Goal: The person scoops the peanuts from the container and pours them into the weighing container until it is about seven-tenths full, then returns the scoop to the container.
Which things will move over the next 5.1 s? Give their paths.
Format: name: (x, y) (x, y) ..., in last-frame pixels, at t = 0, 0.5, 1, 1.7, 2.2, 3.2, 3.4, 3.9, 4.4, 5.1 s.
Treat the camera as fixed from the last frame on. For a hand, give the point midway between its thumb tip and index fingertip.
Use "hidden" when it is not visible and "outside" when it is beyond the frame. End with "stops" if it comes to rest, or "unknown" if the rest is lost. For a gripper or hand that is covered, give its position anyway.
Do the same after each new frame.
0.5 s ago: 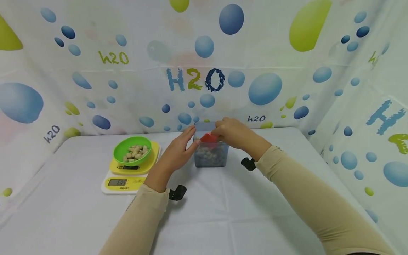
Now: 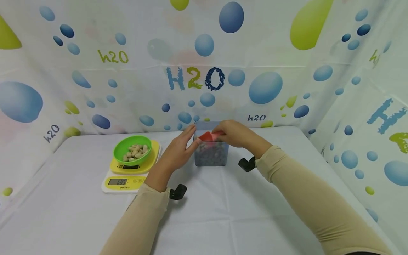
red plastic scoop: (208, 138) (209, 133) (212, 133) (212, 132) (213, 133) (215, 129) (214, 126) (193, 118) (155, 130) (142, 140)
scoopful of peanuts: hidden (201, 137) (201, 134) (202, 133) (202, 133) (204, 128) (203, 126) (181, 118) (143, 131) (134, 147)
right hand: (208, 138) (211, 132) (215, 131) (215, 132) (215, 132) (218, 128) (218, 125) (197, 116) (160, 128) (142, 140)

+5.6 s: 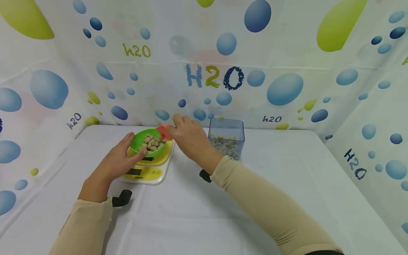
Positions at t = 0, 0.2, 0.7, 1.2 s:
red plastic scoop: (164, 132) (167, 132) (189, 123) (228, 123)
right hand: (167, 128) (170, 127) (193, 122) (233, 123)

